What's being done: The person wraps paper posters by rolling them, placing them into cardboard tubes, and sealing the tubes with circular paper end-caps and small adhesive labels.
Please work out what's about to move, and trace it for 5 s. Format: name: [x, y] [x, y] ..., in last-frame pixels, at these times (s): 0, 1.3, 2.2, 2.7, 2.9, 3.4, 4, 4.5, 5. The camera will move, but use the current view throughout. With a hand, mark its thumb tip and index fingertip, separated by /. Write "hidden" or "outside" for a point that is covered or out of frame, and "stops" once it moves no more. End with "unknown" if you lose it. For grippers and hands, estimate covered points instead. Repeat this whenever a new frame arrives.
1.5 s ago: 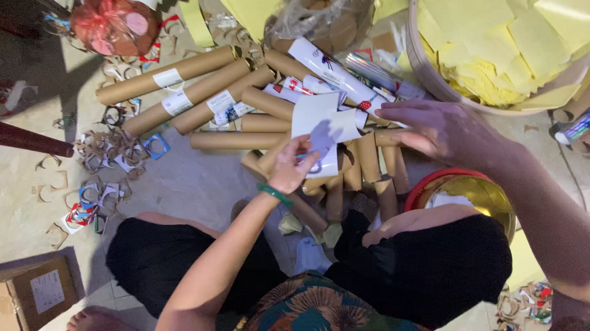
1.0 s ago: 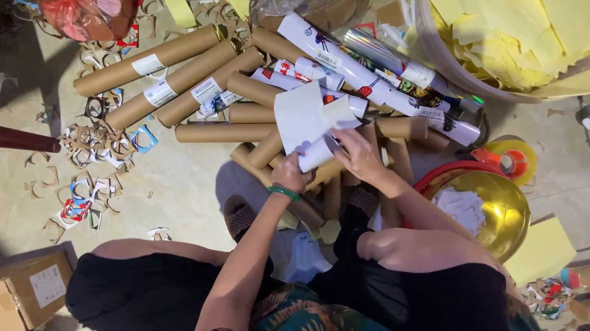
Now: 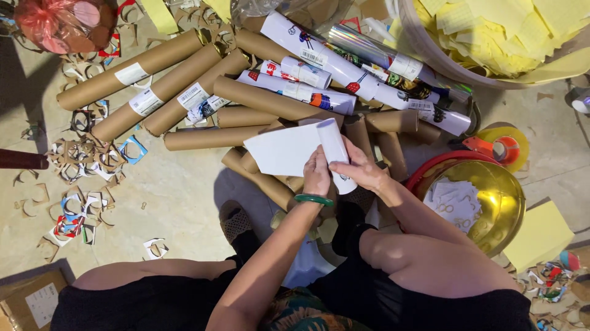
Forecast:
white printed poster: [309, 152] [336, 193] [333, 173] [320, 125] [321, 121] [316, 108] [324, 97] [322, 99] [344, 99]
yellow wrapping paper piece: hidden hidden hidden hidden hidden hidden outside outside [449, 9]
large yellow backing sheet: hidden hidden hidden hidden hidden hidden [539, 5] [539, 5] [567, 6]
left hand: [320, 148]/[325, 148] [320, 176]/[321, 154] [325, 178]/[324, 147] [339, 125]/[332, 118] [326, 115]/[326, 110] [331, 110]/[329, 104] [322, 99]/[327, 91] [322, 101]/[325, 91] [340, 99]/[349, 92]
right hand: [333, 166]/[332, 134] [350, 162]/[333, 131] [348, 157]/[341, 149] [349, 148]/[353, 121] [352, 142]/[350, 120] [367, 104]/[365, 102] [429, 28]/[426, 11] [439, 43]/[437, 27] [437, 69]/[428, 72]

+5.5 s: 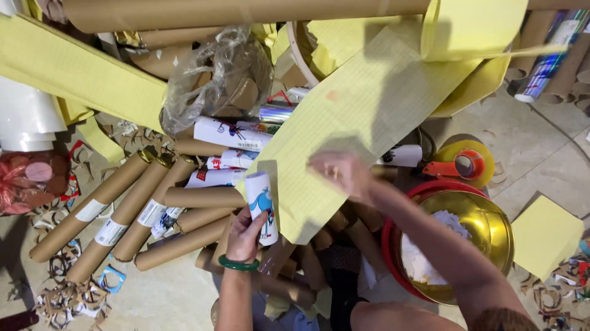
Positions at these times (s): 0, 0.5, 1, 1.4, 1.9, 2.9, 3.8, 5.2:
white printed poster: [262, 208] [239, 238] [301, 147] [311, 138] [293, 167] [240, 111] [305, 212] [279, 206]
yellow wrapping paper piece: [304, 179] [292, 189] [312, 201] [307, 189] [318, 182] [280, 153] [295, 192] [294, 182]
large yellow backing sheet: [424, 64] [420, 78] [423, 92] [420, 96] [415, 91] [370, 112] stops
left hand: [263, 215]/[263, 204] [237, 249]/[240, 235] [299, 159]/[299, 143] [308, 153]/[301, 138] [287, 184]/[283, 169] [247, 134]/[237, 120] [310, 240]/[300, 198] [282, 204]/[274, 193]
right hand: [313, 172]/[307, 166] [303, 119]/[295, 109] [309, 122]/[304, 116] [302, 115]/[300, 117] [297, 104]/[300, 103] [314, 175]/[291, 172] [314, 213]/[310, 204] [300, 221]/[292, 201]

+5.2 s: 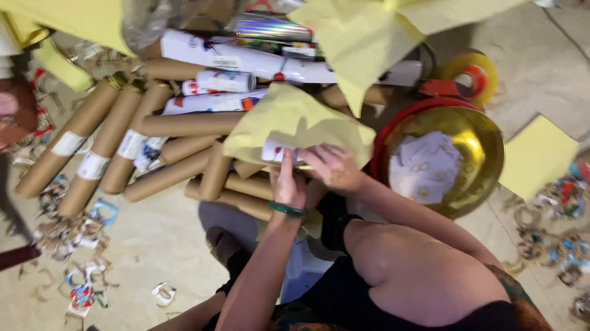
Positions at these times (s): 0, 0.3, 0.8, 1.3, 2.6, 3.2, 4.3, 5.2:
white printed poster: [284, 154] [293, 156] [324, 163] [339, 157] [319, 160] [282, 139] hidden hidden
yellow wrapping paper piece: [300, 127] [297, 132] [338, 144] [356, 142] [337, 138] [302, 124] [296, 159] [280, 162]
small white card: hidden hidden hidden [444, 170] [332, 147] [292, 136] hidden hidden
left hand: [287, 151]/[278, 140] [290, 146]/[278, 137] [324, 150]/[312, 138] [342, 144]/[328, 131] [317, 146]/[314, 137] [290, 149]/[285, 129] [281, 179]/[275, 146] [289, 180]/[289, 147]
right hand: [308, 169]/[299, 148] [372, 156]/[375, 149] [407, 162]/[421, 156] [445, 153]/[448, 152] [351, 172]/[342, 164] [315, 161]/[310, 138] [292, 106]/[284, 106] [280, 115]/[259, 104]

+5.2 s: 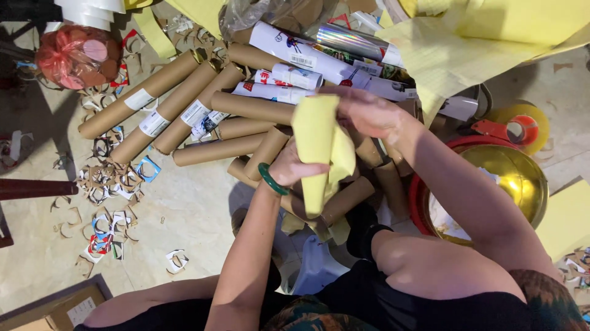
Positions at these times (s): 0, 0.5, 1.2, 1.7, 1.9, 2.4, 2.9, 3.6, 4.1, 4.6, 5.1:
yellow wrapping paper piece: [321, 149] [287, 112] [279, 130] [266, 120] [271, 114] [266, 118] [271, 125] [262, 123] [298, 114] [331, 161] [345, 186]
short brown cardboard tube: [346, 200] [346, 200] [346, 200] [346, 200] [346, 200] [346, 200] [346, 200] [324, 174] [328, 164] [335, 179] [337, 178]
left hand: [325, 167]/[331, 139] [303, 119]/[297, 109] [242, 106]/[252, 113] [253, 104]/[260, 112] [260, 97]/[268, 105] [258, 101]/[267, 108] [279, 115]/[283, 120] [267, 110]/[272, 113] [327, 142]/[324, 129] [350, 182]/[342, 159] [352, 190]/[349, 168]
right hand: [335, 104]/[315, 93] [313, 164]/[308, 138] [336, 130]/[312, 122] [318, 137]/[320, 134] [319, 122]/[326, 111] [320, 122]/[318, 118] [339, 161]/[354, 149] [321, 168]/[318, 133] [325, 163]/[314, 131] [349, 180]/[330, 142] [345, 187]/[314, 176]

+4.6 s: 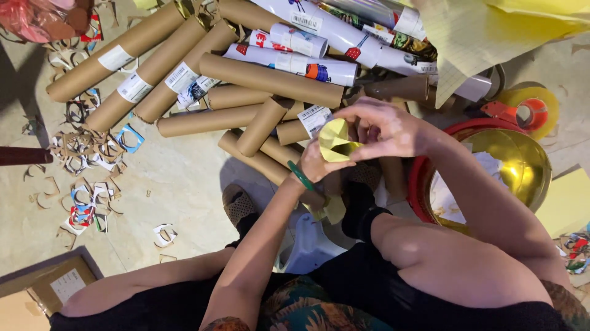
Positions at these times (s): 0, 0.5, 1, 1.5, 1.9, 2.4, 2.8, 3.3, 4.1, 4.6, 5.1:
yellow wrapping paper piece: [337, 141] [348, 168] [341, 149] [349, 148] [348, 149] [343, 146] [322, 141] [285, 127] [283, 110] stops
short brown cardboard tube: [339, 160] [341, 160] [343, 160] [345, 159] [343, 159] [344, 156] [333, 148] [298, 148] [291, 138] stops
white shipping label: [315, 120] [315, 120] [315, 120] [315, 120] [315, 120] [315, 120] [324, 117] [332, 113] [315, 118] [315, 132] [334, 123]
left hand: [352, 164]/[346, 139] [351, 173]/[350, 149] [348, 152]/[342, 128] [356, 169]/[343, 129] [352, 161]/[346, 128] [341, 149]/[341, 130] [318, 139]/[323, 125] [281, 122]/[284, 118] [318, 117]/[319, 109] [322, 131]/[322, 123] [333, 125]/[330, 119]
right hand: [356, 163]/[338, 120] [349, 169]/[319, 155] [350, 166]/[351, 158] [342, 149]/[340, 137] [351, 150]/[353, 144] [346, 142]/[348, 131] [331, 137]/[330, 129] [329, 119]/[334, 99] [351, 105]/[345, 108] [351, 128]/[350, 125] [342, 119]/[340, 118]

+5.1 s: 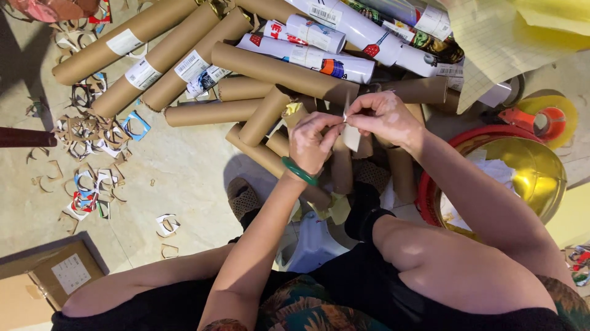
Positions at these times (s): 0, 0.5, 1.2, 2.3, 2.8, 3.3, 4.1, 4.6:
yellow wrapping paper piece: [292, 109] [292, 109] [292, 109] [279, 87] [281, 81] [314, 75] [279, 78] [283, 72]
short brown cardboard tube: [307, 143] [307, 143] [307, 143] [276, 129] [267, 131] [286, 129] [263, 125] [269, 119]
white shipping label: [350, 129] [347, 125] [264, 80] [313, 115] [316, 115] [320, 122] [299, 119] [302, 113]
left hand: [342, 127]/[339, 121] [337, 125]/[338, 120] [258, 106]/[257, 106] [283, 120]/[296, 107] [298, 121]/[302, 105] [305, 119]/[328, 118] [305, 123]/[298, 109] [302, 118]/[300, 104]
right hand: [350, 121]/[348, 120] [348, 123]/[350, 119] [394, 64]/[391, 62] [329, 110]/[326, 97] [319, 117]/[322, 100] [315, 121]/[308, 101] [312, 129]/[304, 112] [315, 127]/[307, 105]

